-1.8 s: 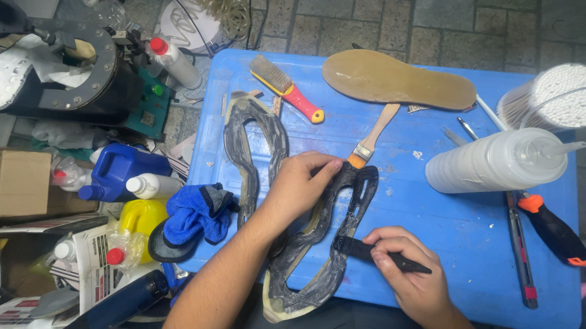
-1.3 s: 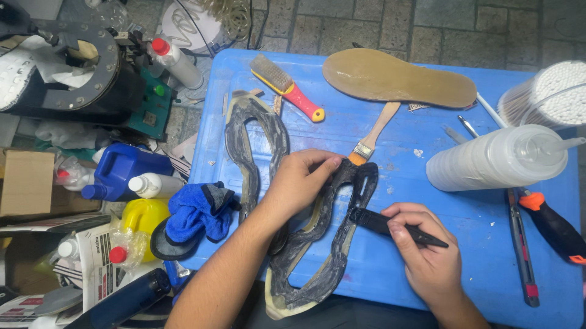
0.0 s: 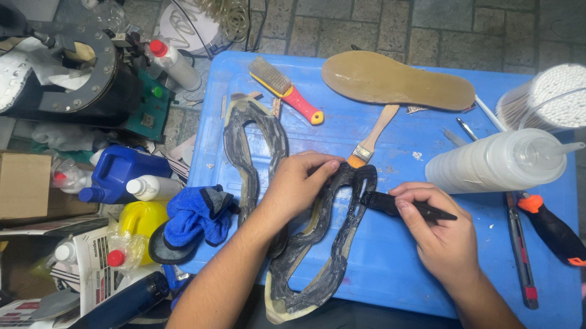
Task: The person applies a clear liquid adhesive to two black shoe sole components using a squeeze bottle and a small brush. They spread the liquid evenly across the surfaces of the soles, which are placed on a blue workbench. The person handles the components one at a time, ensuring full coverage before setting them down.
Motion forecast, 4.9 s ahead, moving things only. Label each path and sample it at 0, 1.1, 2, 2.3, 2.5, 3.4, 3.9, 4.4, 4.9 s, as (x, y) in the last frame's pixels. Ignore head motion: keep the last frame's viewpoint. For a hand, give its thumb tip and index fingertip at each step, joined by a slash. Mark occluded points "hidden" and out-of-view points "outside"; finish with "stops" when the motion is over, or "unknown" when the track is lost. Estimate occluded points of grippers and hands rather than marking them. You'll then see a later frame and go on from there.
black shoe sole component: (326, 238) (326, 215) stops
small black brush: (407, 207) (446, 254) (448, 245) (450, 236) (436, 233) (427, 238) (432, 254) (427, 272) (425, 267)
translucent white squeeze bottle: (499, 162) (499, 162) (463, 189) (457, 183) (436, 182) (423, 190) (427, 206) (420, 223) (413, 221)
left hand: (336, 165)/(338, 160) (315, 138)/(321, 135) (318, 150)/(316, 133) stops
right hand: (402, 204)/(399, 199) (497, 226)/(484, 223) (493, 192)/(458, 180) (447, 197)/(433, 186) (424, 194)/(426, 180) (413, 203)/(418, 187) (417, 220)/(424, 204) (408, 239)/(413, 225) (420, 231)/(406, 226)

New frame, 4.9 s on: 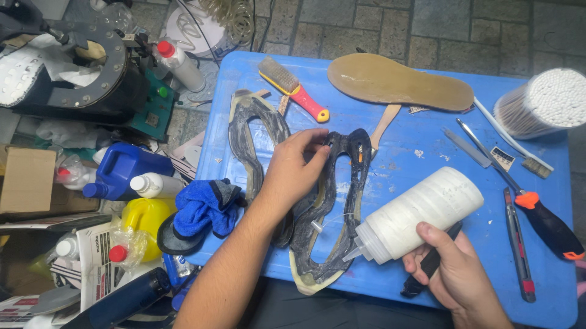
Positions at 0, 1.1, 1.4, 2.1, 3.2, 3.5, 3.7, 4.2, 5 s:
small black brush: (430, 261) (437, 261) (410, 233) (397, 221) (398, 214) (402, 240) (399, 255) (389, 261) (369, 232)
translucent white squeeze bottle: (418, 216) (490, 172) stops
right hand: (425, 226)/(410, 222) (504, 219)/(446, 232) (459, 211)/(403, 210) (395, 220)/(387, 213) (397, 213)/(390, 207) (397, 238)/(390, 232) (394, 253)/(387, 248) (387, 259)/(381, 253) (369, 230)/(367, 226)

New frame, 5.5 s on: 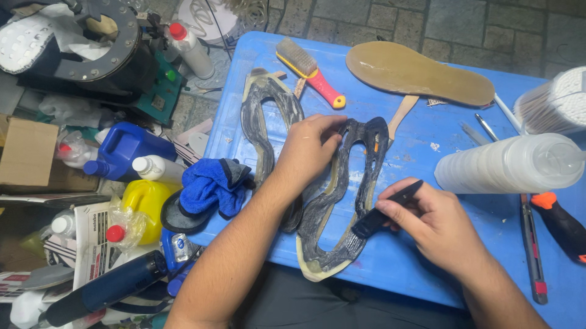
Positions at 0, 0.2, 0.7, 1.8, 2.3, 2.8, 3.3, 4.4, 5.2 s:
small black brush: (385, 211) (390, 202) (397, 209) (371, 230) (363, 248) (379, 238) (379, 242) (378, 259) (425, 205)
right hand: (384, 206)/(382, 202) (387, 203)/(385, 195) (394, 215)/(395, 204) (364, 230)/(366, 223) (348, 255)/(355, 245) (361, 243)/(368, 232) (366, 249)/(369, 236) (367, 260)/(372, 249) (421, 207)/(428, 196)

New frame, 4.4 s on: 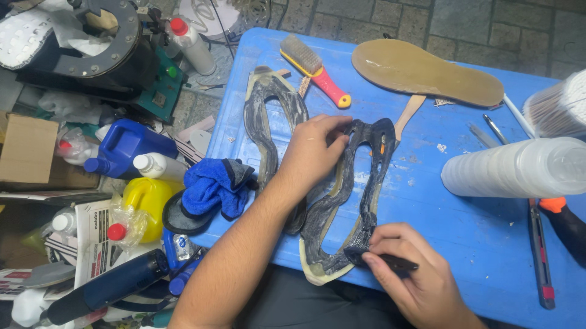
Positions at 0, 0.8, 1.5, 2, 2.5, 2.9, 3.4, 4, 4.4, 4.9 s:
small black brush: (382, 260) (430, 206) (424, 207) (425, 219) (427, 221) (424, 229) (402, 257) (405, 277) (499, 260) (479, 239)
left hand: (345, 138)/(350, 119) (345, 139)/(349, 119) (345, 138)/(348, 119) (343, 143)/(349, 119) (342, 143)/(350, 120) (343, 143)/(350, 121) (349, 142)/(350, 119) (353, 137)/(350, 114) (373, 119)/(370, 126) (365, 127)/(386, 142)
right hand: (371, 261)/(376, 250) (427, 208)/(434, 197) (425, 216)/(424, 206) (425, 226)/(424, 216) (428, 231)/(426, 221) (425, 238)/(422, 228) (400, 267)/(397, 255) (410, 288)/(407, 274) (535, 252)/(522, 250) (574, 192)/(461, 182)

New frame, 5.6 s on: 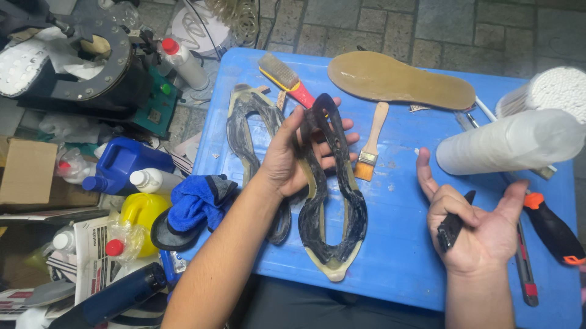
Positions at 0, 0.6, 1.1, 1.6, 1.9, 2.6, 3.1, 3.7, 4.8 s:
black shoe sole component: (330, 187) (330, 174) stops
small black brush: (454, 222) (454, 237) (481, 223) (472, 199) (468, 202) (453, 217) (458, 224) (453, 237) (427, 233)
translucent white squeeze bottle: (508, 143) (475, 171) (462, 175) (441, 168) (434, 176) (418, 196) (434, 186) (466, 165) (497, 156)
left hand: (297, 106)/(338, 101) (292, 99)/(324, 96) (297, 103)/(320, 98) (297, 104)/(319, 98) (298, 105)/(319, 99) (300, 104)/(320, 98) (300, 103)/(321, 98) (298, 102)/(319, 97) (306, 105)/(324, 100)
right hand: (528, 173)/(429, 161) (529, 172)/(480, 158) (448, 192)/(464, 176) (423, 178)/(462, 151) (419, 187)/(449, 162) (411, 202)/(434, 174) (456, 181)/(437, 186) (486, 163)/(431, 164) (451, 226)/(424, 222)

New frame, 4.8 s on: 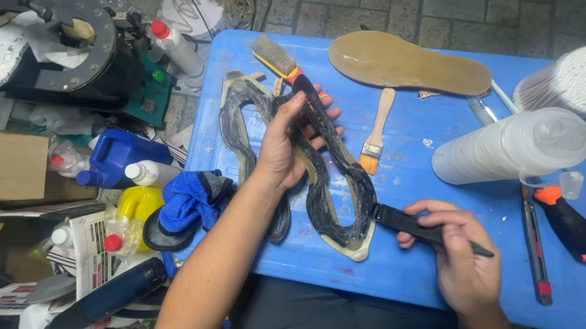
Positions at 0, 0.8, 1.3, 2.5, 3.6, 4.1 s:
small black brush: (430, 230) (431, 239) (429, 241) (397, 258) (384, 254) (395, 249)
right hand: (456, 224)/(427, 219) (448, 237)/(426, 233) (442, 238)/(420, 232) (393, 281)/(381, 253) (387, 270)/(378, 249) (389, 268)/(384, 248)

